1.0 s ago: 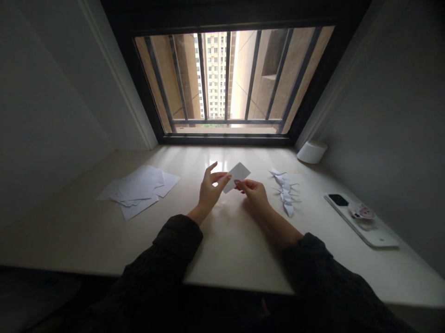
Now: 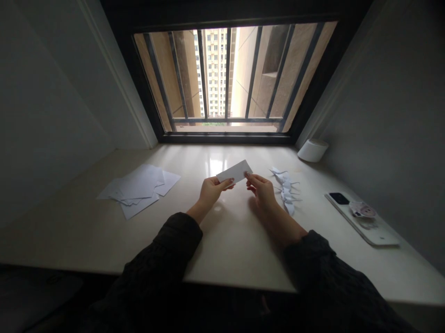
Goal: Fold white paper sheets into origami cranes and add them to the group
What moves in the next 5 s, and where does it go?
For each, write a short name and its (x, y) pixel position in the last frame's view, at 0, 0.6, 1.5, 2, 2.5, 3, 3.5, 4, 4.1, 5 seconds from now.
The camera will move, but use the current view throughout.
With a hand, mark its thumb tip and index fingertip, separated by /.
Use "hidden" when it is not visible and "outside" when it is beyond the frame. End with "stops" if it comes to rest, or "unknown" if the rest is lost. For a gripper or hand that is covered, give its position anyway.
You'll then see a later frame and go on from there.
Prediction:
small creased white paper square: (234, 173) (233, 173) (235, 174) (235, 173) (234, 175) (235, 175) (235, 172) (232, 181) stops
left hand: (234, 180)/(233, 180) (232, 178)/(231, 178) (233, 178)/(232, 178) (231, 177)/(232, 180) (220, 170)/(218, 176) (205, 165)/(209, 172) (229, 175)/(228, 181) (226, 176)/(225, 183) (226, 177)/(225, 183) (232, 177)/(233, 183)
right hand: (246, 173)/(247, 180) (249, 173)/(246, 181) (235, 184)/(234, 185) (234, 183)/(234, 184) (233, 184)/(233, 188) (235, 183)/(235, 187) (236, 182)/(235, 184) (239, 178)/(235, 182) (239, 179)/(236, 183) (236, 182)/(235, 185)

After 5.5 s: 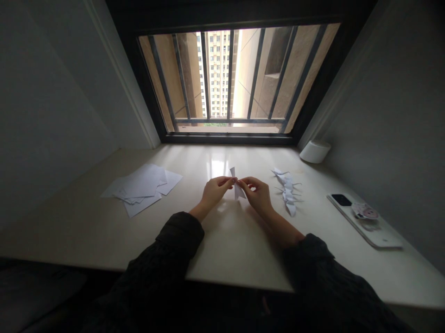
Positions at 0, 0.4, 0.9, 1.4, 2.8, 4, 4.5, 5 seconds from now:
small creased white paper square: (236, 183) (236, 178) (233, 178) (232, 172) (238, 172) (234, 183) stops
left hand: (236, 180)/(236, 182) (228, 177)/(226, 185) (222, 175)/(222, 183) (222, 173)/(222, 177) (228, 175)/(220, 166) (234, 178)/(235, 173) (230, 177)/(229, 171) (231, 177)/(229, 171)
right hand: (239, 181)/(238, 185) (251, 173)/(248, 178) (248, 176)/(250, 171) (242, 181)/(243, 175) (250, 173)/(254, 170) (243, 177)/(244, 172) (234, 185)/(234, 187) (235, 184)/(236, 189)

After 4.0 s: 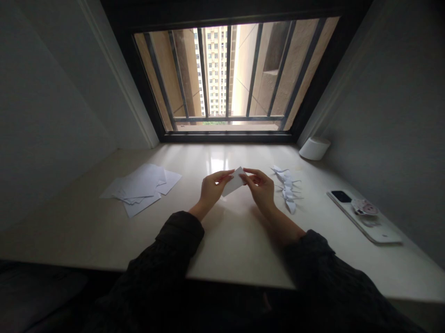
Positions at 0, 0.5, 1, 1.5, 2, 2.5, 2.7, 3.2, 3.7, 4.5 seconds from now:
small creased white paper square: (234, 181) (234, 179) (234, 179) (233, 179) (239, 171) stops
left hand: (233, 177)/(234, 171) (229, 176)/(228, 169) (230, 176)/(228, 170) (229, 174)/(225, 168) (239, 181)/(238, 181) (236, 180)/(235, 181) (233, 178)/(232, 181) stops
right hand: (243, 175)/(243, 170) (234, 183)/(233, 185) (234, 183)/(235, 188) (234, 184)/(236, 189) (240, 178)/(243, 183) (244, 174)/(246, 182) (248, 172)/(248, 178) (250, 170)/(247, 179) (237, 181)/(239, 185) (236, 180)/(237, 187)

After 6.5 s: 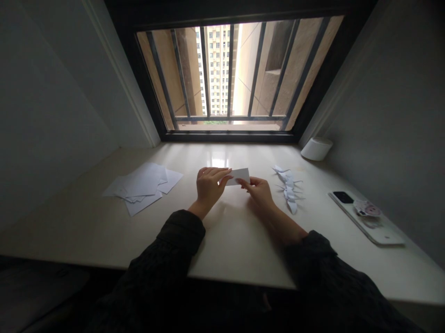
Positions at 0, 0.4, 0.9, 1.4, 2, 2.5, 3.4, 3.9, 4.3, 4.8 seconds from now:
left hand: (231, 176)/(233, 172) (234, 176)/(233, 177) (237, 182)/(244, 175) (224, 170)/(220, 170) (225, 173)/(228, 174) (220, 169)/(219, 161) (228, 173)/(226, 175) (225, 174)/(224, 175) (229, 178)/(227, 180) (230, 177)/(224, 179)
right hand: (239, 179)/(240, 185) (243, 175)/(244, 182) (243, 175)/(239, 175) (245, 175)/(245, 179) (267, 164)/(251, 169) (253, 172)/(254, 167) (246, 174)/(244, 177) (243, 176)/(243, 180) (243, 175)/(244, 180) (237, 182)/(238, 184)

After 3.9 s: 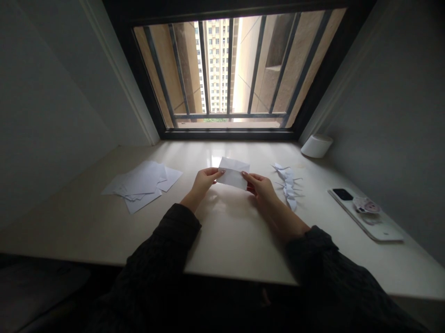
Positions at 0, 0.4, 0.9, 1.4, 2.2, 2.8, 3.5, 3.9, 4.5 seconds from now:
small creased white paper square: (234, 173) (234, 176) (234, 174) (237, 176) (239, 176) (237, 178) (237, 180) (239, 183) (238, 184)
left hand: (225, 171)/(224, 172) (229, 176)/(227, 177) (229, 174)/(224, 176) (232, 175)/(229, 166) (236, 180)/(233, 169) (234, 179)/(232, 169) (235, 178)/(234, 170) (237, 180)/(237, 174) (237, 179)/(237, 175)

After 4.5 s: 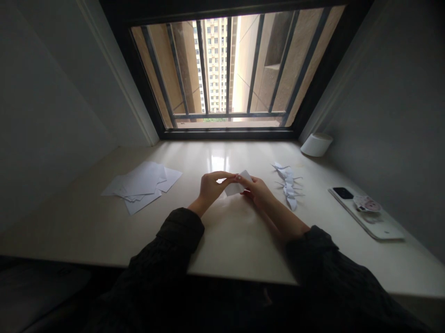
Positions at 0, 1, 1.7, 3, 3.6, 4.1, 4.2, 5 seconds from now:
small creased white paper square: (238, 184) (229, 176) (233, 180) (238, 178) (238, 182) (239, 183) (239, 183) (236, 178)
left hand: (236, 179)/(237, 175) (227, 169)/(227, 167) (231, 172)/(231, 173) (237, 177)/(236, 177) (236, 176)/(236, 176) (238, 178)/(238, 179) (237, 178)/(238, 179) (231, 171)/(231, 169)
right hand: (237, 176)/(236, 179) (242, 172)/(239, 166) (235, 181)/(235, 172) (240, 175)/(240, 170) (240, 175)/(241, 175) (240, 175)/(241, 177) (240, 174)/(241, 177) (238, 178)/(241, 170)

